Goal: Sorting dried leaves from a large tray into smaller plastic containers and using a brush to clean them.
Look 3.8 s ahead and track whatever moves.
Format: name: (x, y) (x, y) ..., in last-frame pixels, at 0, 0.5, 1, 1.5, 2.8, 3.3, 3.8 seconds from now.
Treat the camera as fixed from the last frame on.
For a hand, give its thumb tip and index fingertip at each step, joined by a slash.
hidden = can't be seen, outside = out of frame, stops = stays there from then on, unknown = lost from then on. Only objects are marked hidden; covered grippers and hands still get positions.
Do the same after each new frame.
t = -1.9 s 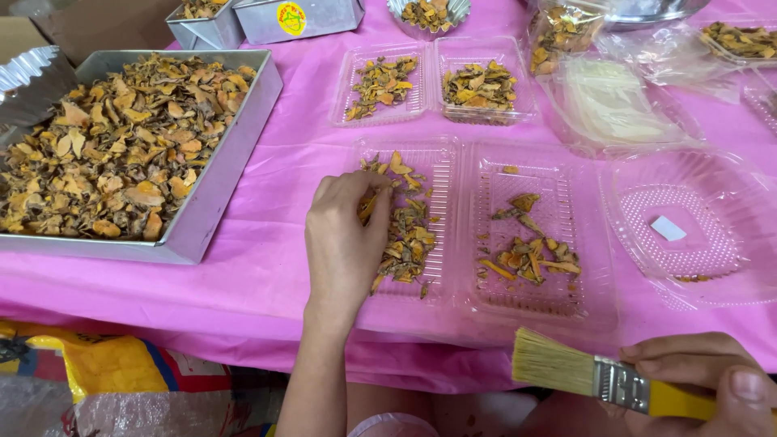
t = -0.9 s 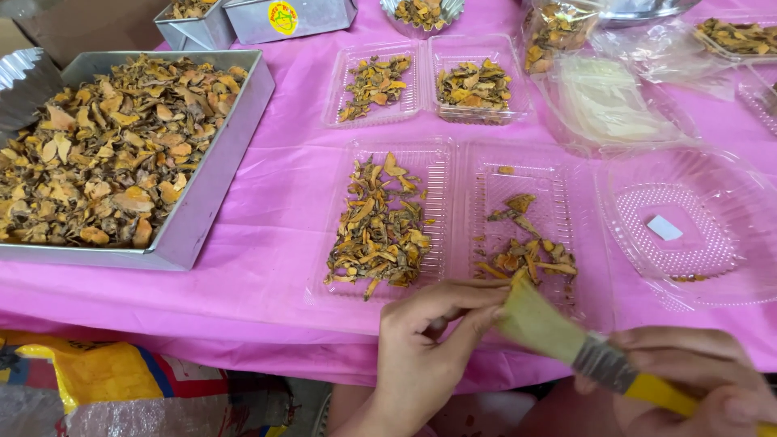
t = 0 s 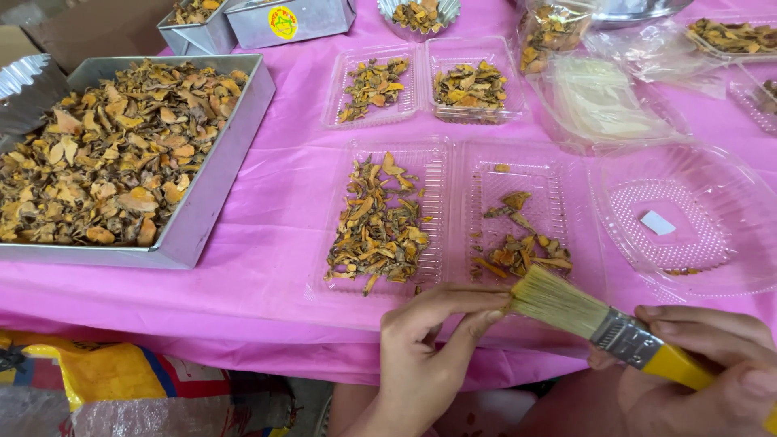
yellow-handled paintbrush: (653, 357) (655, 353) (667, 336) (657, 370) (667, 377) (679, 373) (663, 413)
small dried orange slice: (515, 299) (514, 298) (522, 302) (525, 331) (519, 326) (513, 317) (513, 320)
left hand: (497, 307)/(506, 304) (499, 312)/(506, 305) (503, 315)/(512, 314) (503, 330)/(505, 325) (514, 328)/(522, 314) (502, 321)/(507, 316) (502, 323)/(508, 321)
right hand: (761, 383)/(677, 335) (637, 292)/(678, 340) outside/(669, 324) (581, 325)/(757, 356) (759, 374)/(679, 369) (683, 321)/(691, 346) outside/(655, 369)

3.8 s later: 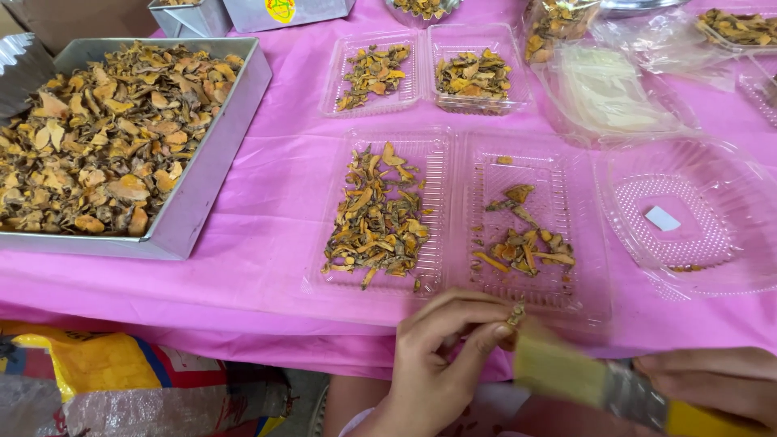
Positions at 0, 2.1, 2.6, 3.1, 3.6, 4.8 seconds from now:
yellow-handled paintbrush: (665, 414) (700, 409) (690, 407) (602, 332) (650, 329) (624, 375)
small dried orange slice: (515, 317) (511, 250) (511, 250) hidden hidden hidden
long dried orange slice: hidden hidden hidden (483, 254) (512, 255) (522, 298)
left hand: (506, 321)/(512, 319) (365, 228)/(365, 210) (360, 212)/(358, 206) (468, 266)/(479, 249) (499, 281)/(501, 259) (510, 299)/(514, 290)
right hand: outside/(659, 369) (711, 393)/(684, 362) (714, 410)/(678, 368) (686, 358)/(628, 316) (755, 337)/(648, 307) (633, 386)/(621, 339)

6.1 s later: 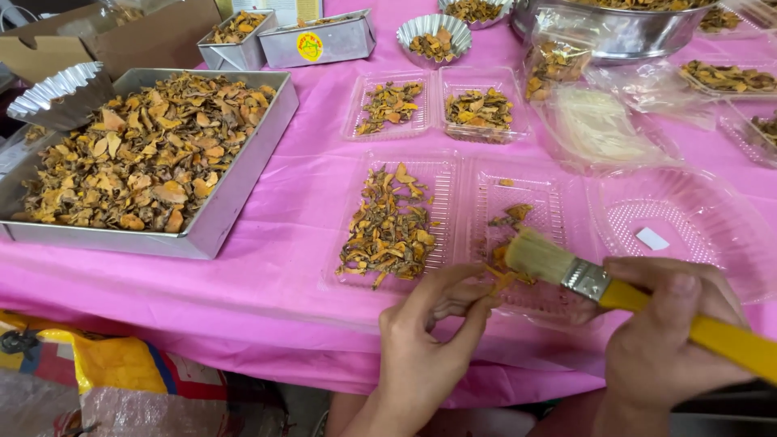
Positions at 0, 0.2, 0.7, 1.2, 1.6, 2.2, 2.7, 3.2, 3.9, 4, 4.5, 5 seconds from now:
yellow-handled paintbrush: (607, 291) (613, 328) (626, 341) (638, 353) (646, 347) (667, 334) (653, 305) (671, 327) (615, 365) (630, 359) (646, 351) (658, 354)
long dried orange slice: (503, 282) (504, 290) (510, 294) (511, 292) (514, 302) (527, 299) (526, 301) (523, 303) (494, 292) (500, 296) (514, 305) (523, 306)
left hand: (485, 303)/(479, 272) (494, 307)/(488, 282) (506, 307)/(512, 298) (496, 311)/(509, 291) (504, 318)/(514, 297) (507, 326)/(519, 306) (513, 330)/(524, 312) (507, 327)/(516, 309) (496, 317)/(496, 299) (498, 319)/(495, 308) (507, 319)/(511, 325) (514, 328)/(513, 328)
right hand: (682, 287)/(622, 286) (705, 315)/(627, 309) (721, 321)/(649, 311) (751, 358)/(658, 336) (749, 346)/(660, 326) (765, 320)/(674, 321) (737, 288)/(676, 292) (773, 307)/(687, 305) (709, 355)/(633, 344) (722, 351)/(640, 341) (743, 358)/(655, 339) (757, 365)/(649, 342)

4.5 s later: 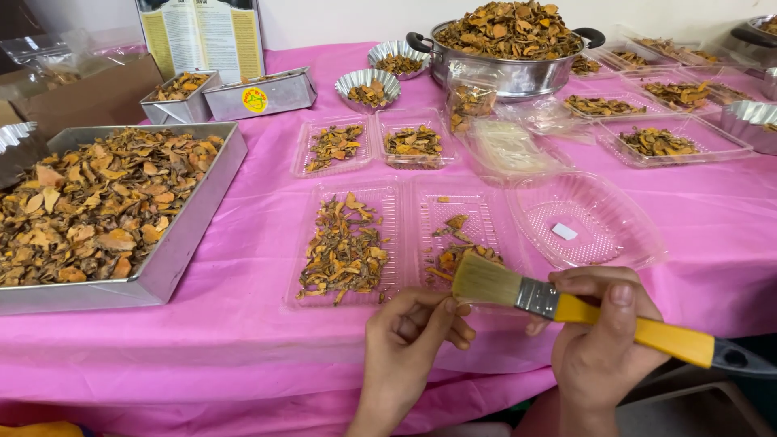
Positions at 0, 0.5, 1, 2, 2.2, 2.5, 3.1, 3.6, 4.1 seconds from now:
yellow-handled paintbrush: (560, 306) (568, 306) (634, 335) (627, 358) (614, 352) (524, 286) (542, 277) (535, 300) (534, 302)
long dried orange slice: (455, 291) (463, 291) (469, 252) hidden hidden hidden hidden hidden hidden
broad dried orange slice: (353, 203) (353, 203) (353, 203) (407, 220) (421, 225) (444, 232) (442, 253) (439, 258) (447, 264)
left hand: (451, 304)/(456, 310) (459, 313)/(458, 313) (459, 274)/(460, 267) (352, 214)/(350, 210) (364, 209)/(348, 213) (423, 234)/(422, 246) (431, 260)/(429, 252) (432, 264)/(434, 253) (445, 273)/(444, 263)
right hand: (621, 292)/(566, 296) (630, 294)/(562, 300) (712, 313)/(630, 325) (685, 328)/(628, 350) (667, 320)/(614, 343) (569, 270)/(538, 269) (592, 269)/(539, 271) (591, 279)/(535, 282) (604, 270)/(548, 279)

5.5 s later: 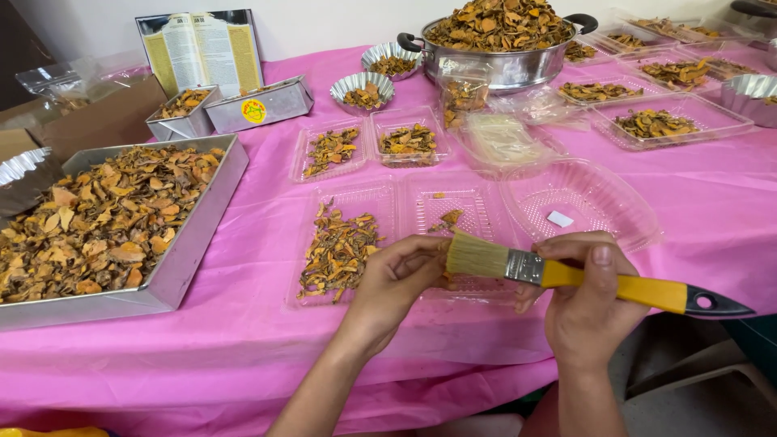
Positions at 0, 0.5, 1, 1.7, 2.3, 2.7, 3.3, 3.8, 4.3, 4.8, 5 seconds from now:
yellow-handled paintbrush: (545, 273) (544, 275) (540, 272) (535, 297) (526, 301) (617, 353) (654, 377) (642, 385) (556, 352) (584, 347) (590, 390)
broad dried orange slice: (447, 257) (448, 256) (448, 256) (443, 284) (445, 271) (436, 223) (433, 235) stops
small dried yellow-brown slice: hidden hidden hidden hidden hidden hidden hidden hidden (454, 280) (464, 309) (462, 312)
left hand: (446, 263)/(454, 245) (448, 269)/(460, 257) (440, 266)/(451, 269) (436, 276)/(451, 273) (436, 275)/(450, 272) (423, 232)/(431, 209) (352, 259)/(361, 241) (367, 255)/(379, 252) (446, 293)/(453, 278) (457, 316)/(462, 299) (456, 321)/(464, 304)
right hand: (605, 250)/(552, 257) (596, 250)/(547, 258) (586, 254)/(540, 262) (588, 275)/(543, 281) (568, 289)/(526, 289) (616, 331)/(596, 345) (636, 389)/(661, 346) (643, 383)/(633, 358) (605, 359)/(575, 336) (641, 355)/(582, 346) (649, 389)/(592, 368)

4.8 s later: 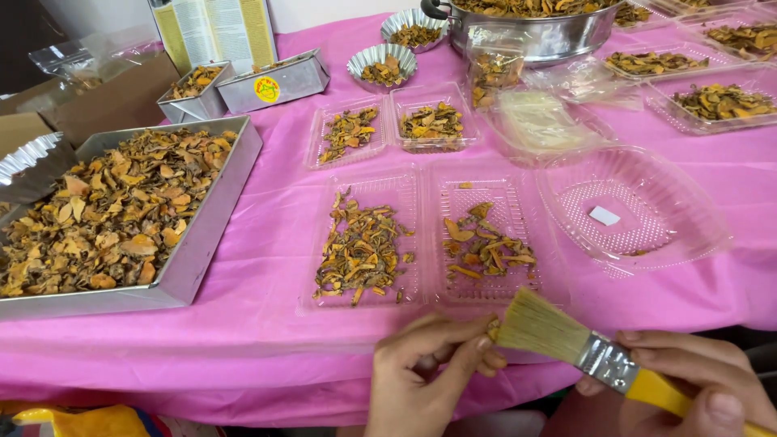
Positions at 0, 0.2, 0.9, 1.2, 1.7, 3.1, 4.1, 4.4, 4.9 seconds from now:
yellow-handled paintbrush: (634, 380) (635, 423) outside outside outside (645, 412) (668, 425) (663, 426) (615, 395)
small dried yellow-brown slice: (494, 329) (492, 334) (502, 363) (500, 349) (500, 359) hidden hidden hidden hidden
dried brownish slice: hidden hidden hidden hidden hidden hidden hidden (353, 257) (426, 318)
left hand: (486, 337)/(491, 318) (484, 343)/(494, 325) (493, 367)/(504, 348) (488, 372)/(502, 340) (494, 373)/(505, 345) (333, 265)/(340, 247) (363, 268)/(367, 266) (354, 263)/(367, 250) (422, 317)/(423, 287)
right hand: (710, 401)/(629, 376) (712, 434)/(637, 396) outside/(668, 410) outside/(641, 409) outside/(638, 415) (725, 390)/(636, 392) (755, 414)/(664, 402) (753, 411)/(661, 404) (704, 406)/(638, 371)

